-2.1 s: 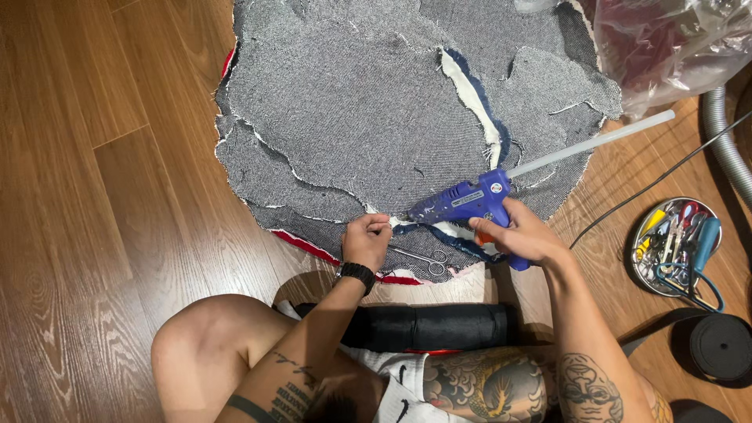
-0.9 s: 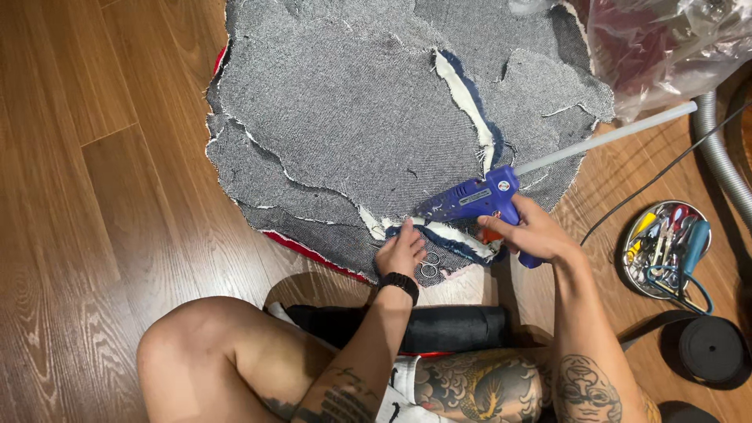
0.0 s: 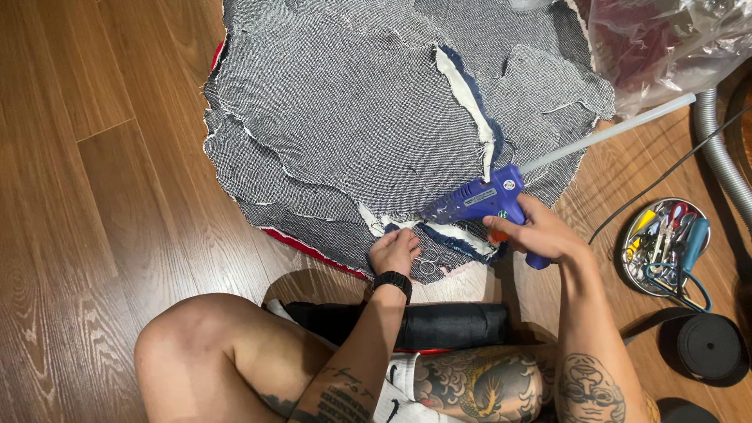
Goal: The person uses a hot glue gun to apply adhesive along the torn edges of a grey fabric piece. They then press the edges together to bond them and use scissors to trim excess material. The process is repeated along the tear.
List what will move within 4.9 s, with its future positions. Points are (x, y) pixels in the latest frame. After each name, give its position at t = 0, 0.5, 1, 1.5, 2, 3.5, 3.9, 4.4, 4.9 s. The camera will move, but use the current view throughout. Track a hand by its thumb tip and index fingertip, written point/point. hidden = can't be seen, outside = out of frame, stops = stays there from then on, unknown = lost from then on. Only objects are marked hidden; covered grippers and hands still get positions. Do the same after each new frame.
blue hot glue gun: (489, 201) (492, 202) (495, 202) (508, 200) (492, 200) (483, 203) (483, 203) (495, 202) (505, 193)
left hand: (410, 231)/(405, 233) (410, 231)/(403, 232) (407, 227)/(405, 228) (405, 227)/(405, 229) (409, 225)/(407, 229) (406, 230)/(403, 229) (405, 230)/(404, 229) (406, 229)/(404, 228) (427, 255)/(418, 233)
right hand: (488, 221)/(496, 219) (490, 221)/(503, 223) (494, 219)/(507, 222) (508, 224)/(522, 227) (497, 222)/(503, 222) (482, 222)/(494, 223) (484, 222)/(498, 224) (494, 228)/(509, 228) (500, 214)/(509, 220)

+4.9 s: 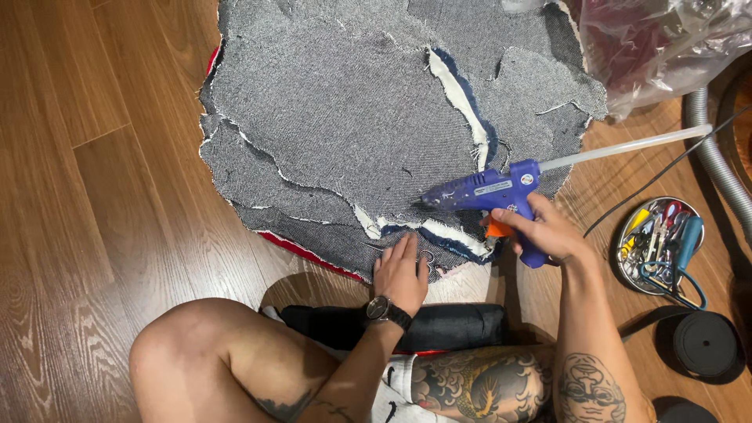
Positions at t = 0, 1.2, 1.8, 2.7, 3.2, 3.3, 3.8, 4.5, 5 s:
left hand: (424, 257)/(414, 235) (424, 261)/(427, 220) (421, 259)/(413, 221) (415, 250)/(399, 219) (419, 255)/(395, 228) (419, 253)/(392, 226) (424, 254)/(397, 218) (436, 256)/(409, 221) (436, 255)/(415, 217)

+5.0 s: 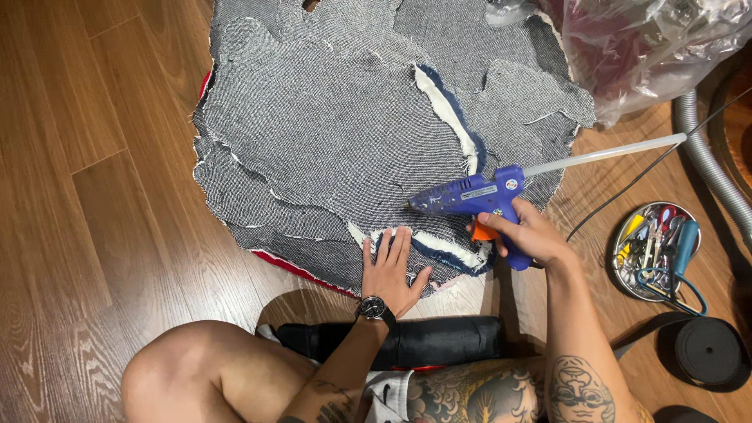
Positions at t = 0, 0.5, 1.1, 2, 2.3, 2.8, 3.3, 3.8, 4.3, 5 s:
blue hot glue gun: (485, 199) (482, 200) (466, 201) (437, 172) (428, 169) (449, 165) stops
left hand: (431, 268)/(409, 231) (432, 270)/(410, 230) (364, 238)/(340, 235) (309, 204)/(316, 182) (260, 197)/(283, 170) (271, 179)/(276, 180) (274, 187)/(276, 185) (287, 204)/(287, 199) (299, 219)/(300, 210) (381, 252)/(386, 233)
right hand: (481, 219)/(487, 222) (477, 219)/(484, 224) (461, 222)/(472, 226) (443, 165)/(453, 187) (433, 183)/(452, 180) (390, 259)/(392, 234) (488, 230)/(500, 235) (507, 217)/(518, 221) (506, 211)/(520, 217) (496, 204)/(520, 210)

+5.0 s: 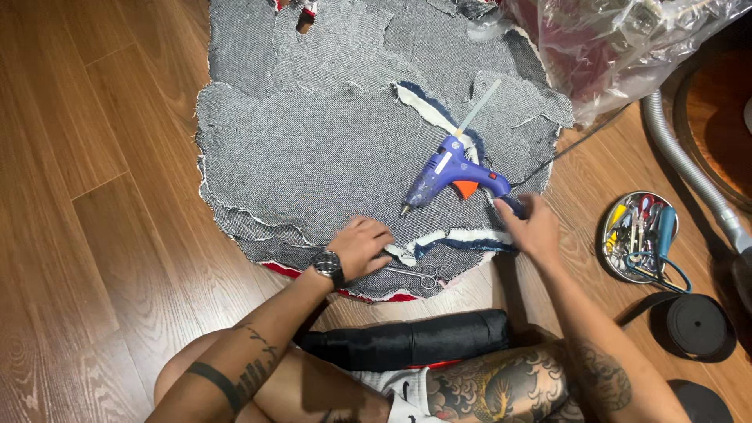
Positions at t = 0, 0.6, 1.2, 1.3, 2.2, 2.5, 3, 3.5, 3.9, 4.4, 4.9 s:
left hand: (389, 255)/(392, 238) (404, 260)/(402, 257) (406, 244)/(409, 243) (406, 241)/(409, 240) (395, 240)/(397, 230) (386, 240)/(393, 228) (389, 236)/(392, 225) (390, 240)/(394, 244) (399, 243)/(395, 241) (410, 249)/(402, 251) (406, 264)/(406, 244)
right hand: (493, 204)/(514, 208) (428, 262)/(419, 258) (413, 255)/(413, 247) (415, 253)/(412, 249) (404, 242)/(403, 243) (407, 243)/(404, 244) (407, 247)/(403, 237) (422, 250)/(412, 237) (418, 246)/(412, 235) stops

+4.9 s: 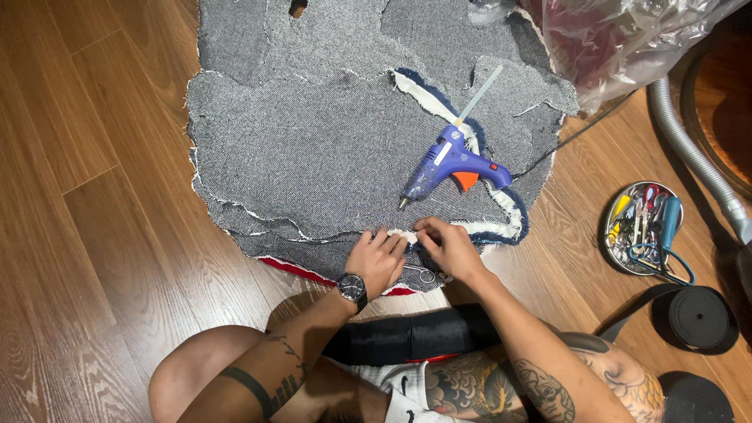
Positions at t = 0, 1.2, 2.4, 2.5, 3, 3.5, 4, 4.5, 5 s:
small metal scissors: (417, 270) (417, 272) (396, 288) (402, 286) (388, 250) (385, 247) stops
left hand: (405, 258)/(405, 238) (402, 274)/(405, 239) (376, 226)/(375, 224) (372, 230)/(372, 224) (363, 219)/(362, 218) (364, 218)/(365, 216) (363, 213)/(365, 210) (366, 221)/(368, 219) (365, 223)/(367, 223)
right hand: (421, 237)/(415, 228) (428, 276)/(429, 274) (402, 301)/(407, 301) (404, 287)/(407, 301) (399, 241)/(391, 271) (392, 233)/(389, 262) (384, 229)/(383, 258) (380, 238)/(385, 260) (379, 249)/(386, 266)

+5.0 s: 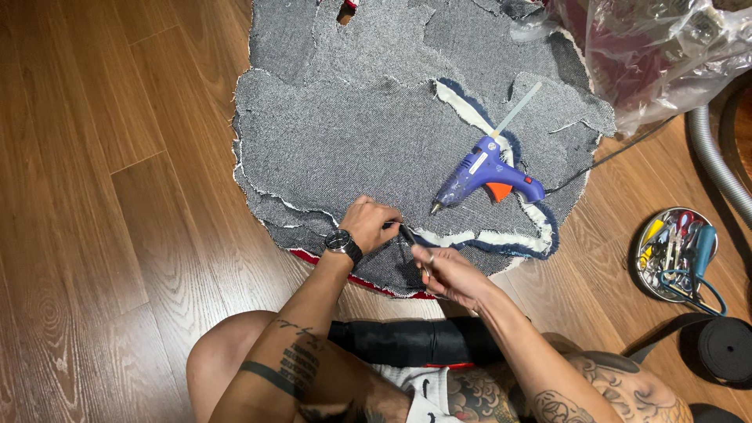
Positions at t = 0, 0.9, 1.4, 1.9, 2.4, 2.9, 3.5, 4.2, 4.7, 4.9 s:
blue hot glue gun: (485, 170) (485, 170) (485, 170) (485, 170) (485, 170) (485, 170) (484, 172) (494, 179) (509, 194) (505, 196)
small metal scissors: (415, 247) (418, 245) (414, 244) (414, 248) (414, 247) (413, 266) (432, 277) stops
left hand: (397, 223)/(397, 224) (395, 221)/(394, 217) (394, 222)/(394, 219) (394, 222)/(393, 220) (394, 224)/(392, 221) (390, 224)/(391, 221) (403, 238)/(408, 234) (403, 242)/(405, 245) (408, 234)/(402, 241) (407, 237)/(400, 239)
right hand: (411, 250)/(416, 266) (421, 240)/(419, 262) (414, 237)/(415, 258) (406, 252)/(412, 266) (411, 246)/(413, 265) (408, 282)/(415, 289) (504, 194)/(512, 168) (525, 213)/(518, 191) (515, 218)/(511, 223) (512, 223)/(509, 227)

